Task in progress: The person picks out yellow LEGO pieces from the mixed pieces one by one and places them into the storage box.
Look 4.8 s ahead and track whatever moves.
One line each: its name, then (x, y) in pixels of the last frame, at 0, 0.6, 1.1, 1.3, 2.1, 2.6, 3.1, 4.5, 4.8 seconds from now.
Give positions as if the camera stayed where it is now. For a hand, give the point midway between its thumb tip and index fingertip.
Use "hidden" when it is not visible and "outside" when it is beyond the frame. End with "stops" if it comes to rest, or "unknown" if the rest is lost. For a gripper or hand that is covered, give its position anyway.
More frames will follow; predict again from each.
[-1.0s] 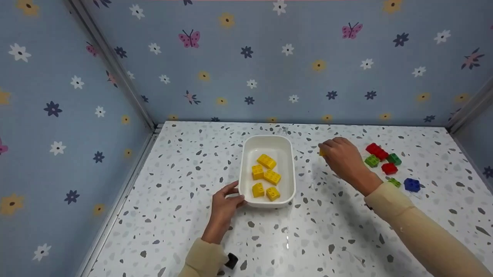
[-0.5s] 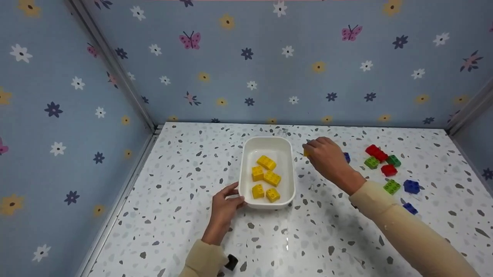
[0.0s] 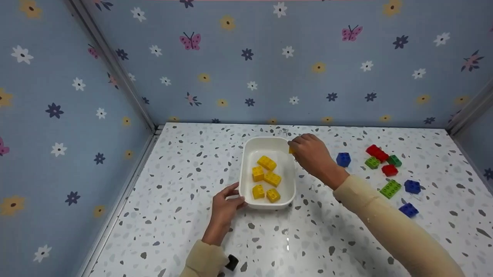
small yellow LEGO brick: (292, 150) (279, 150) (277, 149) (276, 150) (273, 153) (273, 156) (273, 159) (279, 159) (279, 159)
right hand: (285, 146) (273, 146) (271, 145) (270, 146) (268, 148) (269, 149) (271, 149) (275, 146) (283, 145)

